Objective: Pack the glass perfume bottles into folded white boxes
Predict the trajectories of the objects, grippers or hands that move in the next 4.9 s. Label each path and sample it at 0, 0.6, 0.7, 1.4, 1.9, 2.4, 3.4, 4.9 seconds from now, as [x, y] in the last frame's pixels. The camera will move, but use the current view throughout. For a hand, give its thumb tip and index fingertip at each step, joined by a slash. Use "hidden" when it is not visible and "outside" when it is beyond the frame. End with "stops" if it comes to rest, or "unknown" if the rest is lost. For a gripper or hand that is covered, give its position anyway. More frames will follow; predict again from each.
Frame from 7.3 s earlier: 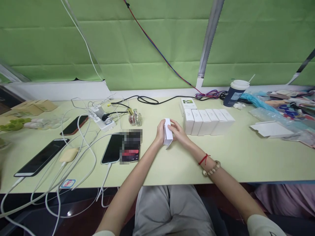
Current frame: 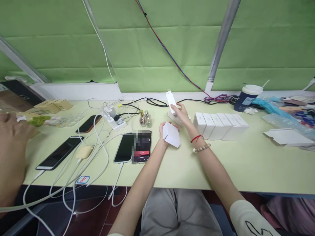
white folded cardboard insert: [171, 134] [171, 135] [171, 135] [170, 136] [170, 136] [169, 131] [167, 120] [169, 117]
white perfume box with green picture: [171, 103] [171, 110] [171, 112] [172, 116] [172, 116] [170, 116] hidden hidden
left hand: [167, 122]/[170, 123] [166, 122]/[169, 124] [166, 122]/[170, 124] [163, 121]/[167, 126] [164, 121]/[167, 125] [160, 121]/[168, 123] [175, 120]/[180, 119] [181, 127]/[174, 117]
right hand: [172, 105]/[176, 104] [172, 113]/[178, 109] [171, 115]/[177, 109] [174, 116]/[177, 112] [174, 118]/[182, 112] [178, 127]/[167, 116] [171, 135]/[162, 108] [167, 129]/[166, 110]

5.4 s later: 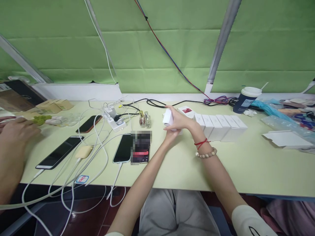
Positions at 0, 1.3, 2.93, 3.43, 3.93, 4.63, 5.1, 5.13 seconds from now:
white folded cardboard insert: [168, 117] [171, 118] [165, 121] [169, 116] [166, 118] [176, 114] stops
right hand: [166, 129]/[165, 107] [168, 127]/[164, 112] [165, 134]/[161, 113] [166, 130]/[166, 111] [167, 132]/[165, 113] [168, 116]/[178, 112] stops

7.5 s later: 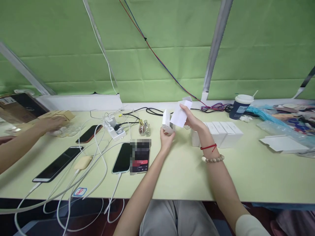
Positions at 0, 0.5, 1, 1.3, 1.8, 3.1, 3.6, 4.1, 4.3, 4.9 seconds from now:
white folded cardboard insert: [181, 113] [181, 115] [187, 111] [185, 109] [180, 111] [175, 117] [175, 123] [176, 124] [174, 125] [172, 123]
white perfume box with green picture: [167, 121] [167, 123] [167, 125] [167, 125] [169, 126] [175, 137] stops
right hand: [181, 105]/[176, 112] [182, 105]/[175, 113] [183, 105]/[185, 105] [187, 100]/[182, 104] [175, 110]/[181, 102] [179, 117]/[176, 108] [176, 123]/[171, 116] [175, 121]/[176, 121] [175, 125]/[175, 124] [178, 119]/[176, 120]

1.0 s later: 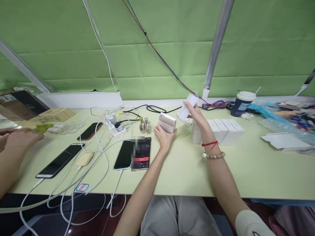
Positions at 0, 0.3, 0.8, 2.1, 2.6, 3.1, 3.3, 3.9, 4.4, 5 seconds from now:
white folded cardboard insert: [188, 108] [185, 106] [181, 108] [176, 114] [175, 120] [176, 121] [174, 122] [173, 121] [169, 122] hidden
white perfume box with green picture: [167, 123] [168, 123] [170, 123] [176, 134] [175, 134] [176, 134] [175, 134] [174, 133] [172, 131] [167, 129]
left hand: [175, 130]/[160, 123] [177, 129]/[161, 124] [173, 127]/[166, 125] [173, 127]/[165, 123] [173, 128]/[166, 122] [174, 129]/[166, 122] [172, 128]/[165, 122] [168, 126]/[170, 126] [170, 128]/[167, 123] [157, 125]/[159, 123]
right hand: [184, 101]/[186, 102] [188, 96]/[183, 101] [176, 107]/[182, 99] [180, 114]/[176, 105] [177, 120]/[172, 113] [176, 118]/[176, 118] [176, 122]/[175, 121] [178, 117]/[176, 117] [173, 117]/[170, 113] [173, 117]/[171, 111]

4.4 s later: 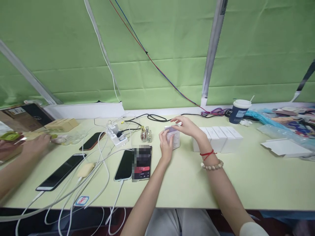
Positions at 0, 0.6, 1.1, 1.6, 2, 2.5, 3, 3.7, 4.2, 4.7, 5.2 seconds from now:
white folded cardboard insert: [170, 130] hidden hidden [163, 128] [168, 129] [167, 129] [164, 126] [164, 126] hidden hidden hidden
white perfume box with green picture: [173, 139] [168, 137] [164, 137] [170, 141] [173, 142] [173, 141] [171, 137] [171, 138] [164, 139] [164, 141] [164, 142]
left hand: [171, 136]/[168, 131] [159, 133]/[161, 131] [164, 132]/[169, 131] [161, 131]/[161, 132] [169, 134]/[167, 133] [166, 134]/[164, 131] [161, 132]/[160, 131] [161, 133]/[161, 133] [161, 131]/[167, 130] [159, 133]/[166, 130] [160, 131]/[166, 129]
right hand: [173, 126]/[171, 122] [174, 125]/[172, 120] [174, 129]/[172, 122] [176, 128]/[173, 124] [173, 133]/[169, 132] [172, 132]/[170, 132] [170, 127]/[166, 123] [170, 130]/[167, 126] [165, 144]/[160, 125] [164, 153]/[157, 138] [165, 150]/[157, 143]

